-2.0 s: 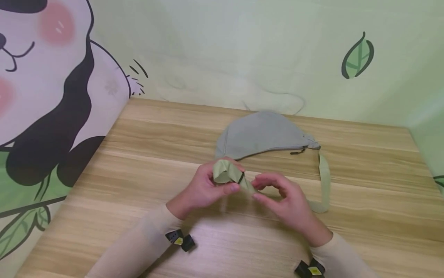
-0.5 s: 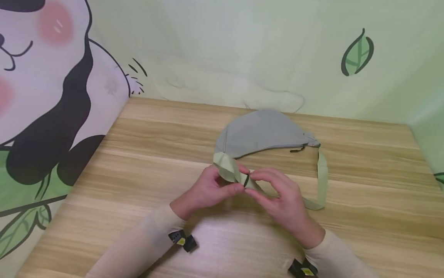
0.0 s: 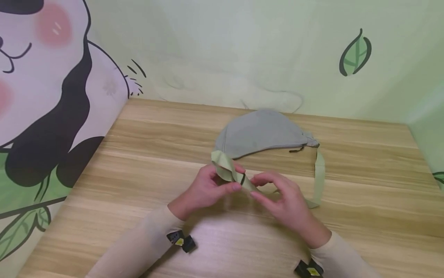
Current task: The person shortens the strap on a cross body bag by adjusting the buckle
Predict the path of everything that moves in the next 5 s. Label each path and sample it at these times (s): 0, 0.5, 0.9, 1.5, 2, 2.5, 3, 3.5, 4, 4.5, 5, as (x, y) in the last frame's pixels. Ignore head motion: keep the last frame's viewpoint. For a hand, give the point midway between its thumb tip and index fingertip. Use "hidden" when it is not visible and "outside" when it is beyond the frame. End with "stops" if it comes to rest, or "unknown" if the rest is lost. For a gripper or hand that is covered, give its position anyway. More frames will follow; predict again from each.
left hand: (238, 176) (238, 181) (237, 182) (239, 183) (243, 184) (244, 183) (240, 183) (231, 179) (218, 177) (212, 176) (212, 175)
right hand: (247, 183) (252, 182) (252, 183) (249, 184) (246, 184) (247, 183) (250, 182) (258, 180) (262, 180) stops

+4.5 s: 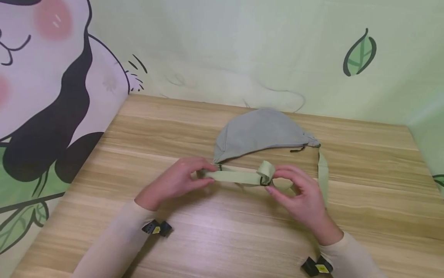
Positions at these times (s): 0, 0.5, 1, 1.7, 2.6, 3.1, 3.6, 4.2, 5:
left hand: (213, 174) (212, 173) (239, 181) (248, 181) (244, 179) (236, 178) (223, 176) (218, 177) (214, 174)
right hand: (264, 181) (263, 181) (259, 179) (258, 179) (263, 178) (265, 176) (268, 175) (267, 177) (272, 173)

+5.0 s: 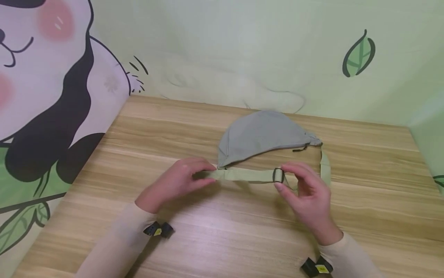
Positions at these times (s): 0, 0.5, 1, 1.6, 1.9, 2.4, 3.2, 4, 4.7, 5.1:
left hand: (214, 175) (221, 177) (243, 180) (250, 180) (248, 179) (248, 179) (250, 179) (250, 182) (248, 185) (247, 185)
right hand: (271, 174) (266, 175) (259, 175) (257, 175) (261, 175) (264, 179) (262, 179) (257, 181) (253, 184) (261, 184)

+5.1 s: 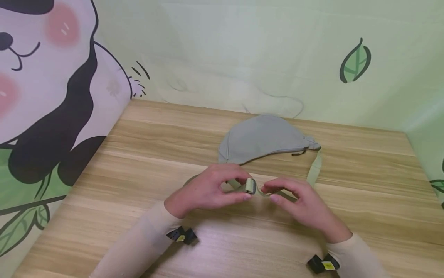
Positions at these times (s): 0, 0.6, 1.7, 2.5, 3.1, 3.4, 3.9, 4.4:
right hand: (261, 187) (261, 189) (271, 182) (267, 180) (258, 179) (261, 184) (264, 183) (266, 181)

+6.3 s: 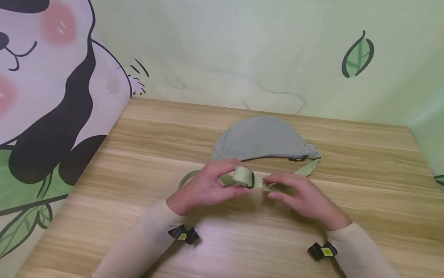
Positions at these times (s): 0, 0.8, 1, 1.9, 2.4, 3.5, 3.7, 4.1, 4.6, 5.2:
left hand: (246, 183) (246, 180) (245, 180) (242, 175) (242, 173) (245, 175) (246, 176) (246, 178) (248, 179) (248, 181)
right hand: (261, 185) (270, 180) (270, 180) (269, 179) (273, 178) (262, 173) (261, 173) (257, 175) (251, 175) (251, 177)

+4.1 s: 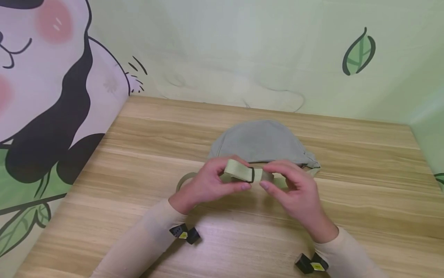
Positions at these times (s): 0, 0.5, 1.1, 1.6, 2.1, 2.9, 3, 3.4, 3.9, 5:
left hand: (246, 177) (247, 178) (247, 180) (246, 181) (246, 180) (242, 179) (242, 180) (247, 182) (250, 184) (234, 178)

